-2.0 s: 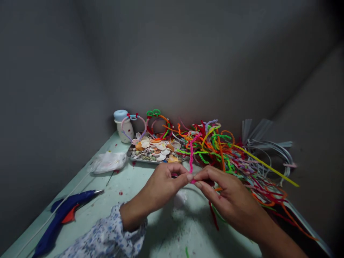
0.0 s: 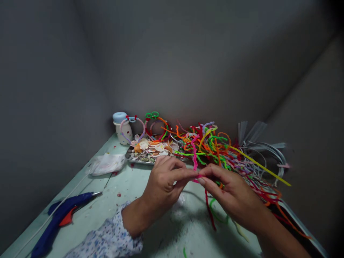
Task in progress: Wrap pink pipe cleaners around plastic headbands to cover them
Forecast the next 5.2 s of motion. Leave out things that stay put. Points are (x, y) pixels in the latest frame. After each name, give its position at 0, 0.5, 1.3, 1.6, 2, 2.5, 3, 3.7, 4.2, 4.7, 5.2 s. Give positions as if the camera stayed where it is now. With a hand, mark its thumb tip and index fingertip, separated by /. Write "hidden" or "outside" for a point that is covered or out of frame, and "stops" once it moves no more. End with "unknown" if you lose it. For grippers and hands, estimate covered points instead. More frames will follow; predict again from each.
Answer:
pink-wrapped plastic headband: (196, 180) (195, 169) (201, 162) (202, 161) (202, 160) (202, 163) (201, 164) (195, 165) (193, 165) (197, 161) (197, 161)
left hand: (192, 176)/(200, 174) (192, 176)/(200, 175) (194, 177)/(199, 175) (194, 176)/(197, 175) (194, 176)/(196, 175) (194, 178)/(194, 180) (194, 179)/(193, 180) (190, 167)/(191, 167) (191, 169)/(189, 177) (191, 169)/(189, 176) (197, 177)/(195, 171)
right hand: (200, 179)/(197, 182) (203, 179)/(199, 183) (204, 182)/(201, 184) (204, 182)/(200, 184) (204, 182)/(200, 183) (202, 183)/(197, 184) (202, 184)/(196, 183) (199, 171)/(195, 172) (196, 174)/(193, 175) (197, 176)/(193, 175) (202, 171)/(199, 171)

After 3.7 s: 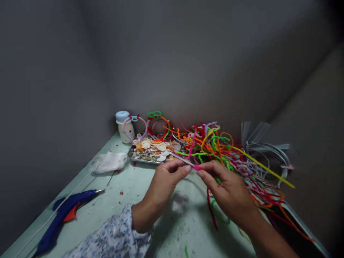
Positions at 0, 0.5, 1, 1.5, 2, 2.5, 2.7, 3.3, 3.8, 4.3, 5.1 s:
pink pipe cleaner: (192, 148) (195, 153) (196, 153) (198, 153) (172, 176) (171, 186) (174, 186) (170, 193) (178, 190) (177, 205) (181, 214)
pink-wrapped plastic headband: (196, 165) (194, 165) (198, 160) (198, 161) (204, 167) (193, 166) (193, 162) (197, 166) (193, 170) (195, 171) (196, 171)
left hand: (191, 166)/(192, 167) (192, 168)/(190, 177) (192, 169)/(190, 176) (198, 176)/(196, 171) (188, 155)/(192, 157) (193, 165)/(193, 170) (193, 165)/(189, 173) (191, 170)/(185, 177) (181, 166)/(184, 160) (188, 177)/(190, 176) (188, 182)/(188, 178)
right hand: (200, 171)/(196, 172) (197, 174)/(194, 174) (198, 175)/(194, 175) (203, 171)/(200, 170) (209, 160)/(207, 161) (198, 173)/(194, 173) (198, 173)/(194, 173) (194, 181)/(189, 176) (199, 178)/(197, 175) (196, 184)/(192, 182) (195, 186)/(191, 185)

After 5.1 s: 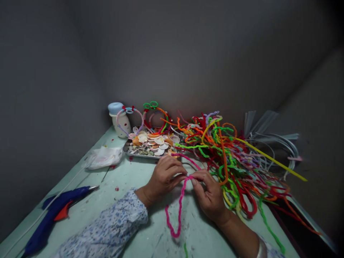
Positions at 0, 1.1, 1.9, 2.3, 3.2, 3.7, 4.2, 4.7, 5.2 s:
pink pipe cleaner: (180, 211) (180, 207) (155, 192) (166, 211) (166, 147) (161, 156) (156, 154) (156, 169) (170, 213)
pink-wrapped plastic headband: (196, 165) (197, 165) (199, 165) (200, 164) (200, 165) (200, 163) (205, 165) (205, 166) (219, 164)
left hand: (187, 177)/(188, 173) (188, 177)/(186, 176) (189, 177)/(187, 178) (189, 177)/(188, 178) (188, 175)/(186, 177) (187, 172)/(185, 176) (186, 170)/(186, 173) (187, 176)/(189, 175) (188, 178)/(177, 160)
right hand: (194, 181)/(191, 180) (194, 181)/(190, 179) (194, 181)/(190, 179) (194, 181)/(190, 179) (193, 181)/(189, 180) (195, 180)/(192, 175) (198, 173)/(191, 172) (200, 172)/(193, 175) (207, 182)/(203, 183)

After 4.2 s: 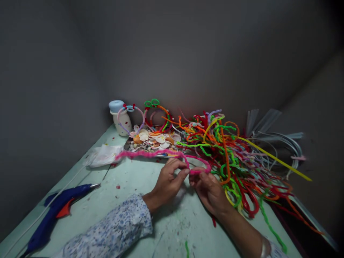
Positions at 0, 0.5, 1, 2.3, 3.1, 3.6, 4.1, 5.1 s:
pink pipe cleaner: (157, 153) (158, 168) (172, 212) (158, 202) (163, 215) (164, 172) (185, 158) (193, 152)
pink-wrapped plastic headband: (207, 164) (207, 165) (221, 164) (215, 167) (217, 163) (221, 165) (222, 168) (218, 168)
left hand: (188, 169)/(188, 173) (189, 175)/(191, 175) (190, 178)/(178, 159) (196, 190)/(194, 192) (192, 187)/(189, 189) (191, 186)/(190, 190) (190, 187)/(188, 191) (188, 186)/(186, 189)
right hand: (200, 173)/(192, 171) (202, 172)/(194, 174) (209, 181)/(205, 182) (204, 187)/(200, 192) (200, 187)/(196, 191) (199, 188)/(194, 192) (198, 189)/(193, 192) (195, 190)/(190, 193)

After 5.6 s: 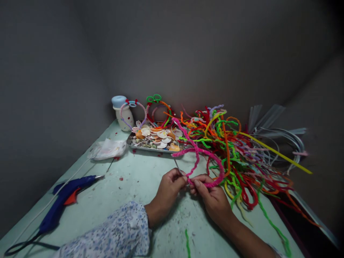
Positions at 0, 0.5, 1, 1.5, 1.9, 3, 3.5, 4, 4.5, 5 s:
pink pipe cleaner: (193, 145) (189, 148) (189, 148) (189, 148) (183, 151) (177, 154) (190, 149) (191, 150) (186, 152) (188, 150)
pink-wrapped plastic headband: (218, 160) (216, 163) (215, 163) (215, 161) (210, 163) (215, 158) (217, 155) (217, 158) (214, 162) (220, 155)
left hand: (188, 178)/(188, 181) (188, 177)/(187, 180) (188, 177)/(187, 181) (188, 174)/(186, 176) (176, 155)/(172, 145) (168, 149)/(168, 152) (183, 170)/(184, 166) (189, 177)/(184, 184) (184, 179)/(183, 185) (191, 180)/(192, 175)
right hand: (195, 181)/(191, 184) (195, 182)/(189, 184) (194, 182)/(189, 183) (194, 181)/(190, 185) (192, 180)/(189, 187) (196, 178)/(194, 184) (198, 176)/(195, 181) (196, 178)/(193, 183) (194, 182)/(189, 187) (201, 177)/(198, 182)

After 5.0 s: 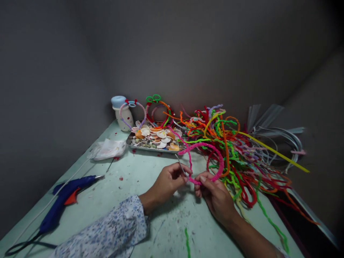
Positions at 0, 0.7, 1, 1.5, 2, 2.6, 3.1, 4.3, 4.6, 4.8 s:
pink pipe cleaner: (188, 149) (175, 156) (172, 157) (173, 157) (169, 160) (187, 176) (188, 176) (180, 185) (173, 185) (174, 184)
pink-wrapped plastic headband: (219, 154) (219, 152) (222, 153) (225, 154) (225, 157) (225, 159) (224, 160) (226, 157) (224, 150) (226, 148)
left hand: (191, 179)/(191, 174) (191, 179)/(194, 179) (190, 177)/(191, 179) (191, 176)/(191, 176) (190, 175)/(189, 178) (190, 176)/(189, 177) (190, 176)/(190, 177) (191, 175)/(190, 180) (180, 172)/(181, 174) (181, 178)/(182, 179)
right hand: (200, 176)/(197, 181) (196, 183)/(196, 181) (196, 181)/(195, 180) (196, 179)/(195, 179) (195, 180)/(195, 179) (195, 178)/(195, 180) (195, 178)/(195, 180) (197, 178)/(196, 177) (206, 175)/(205, 175) (210, 173)/(210, 172)

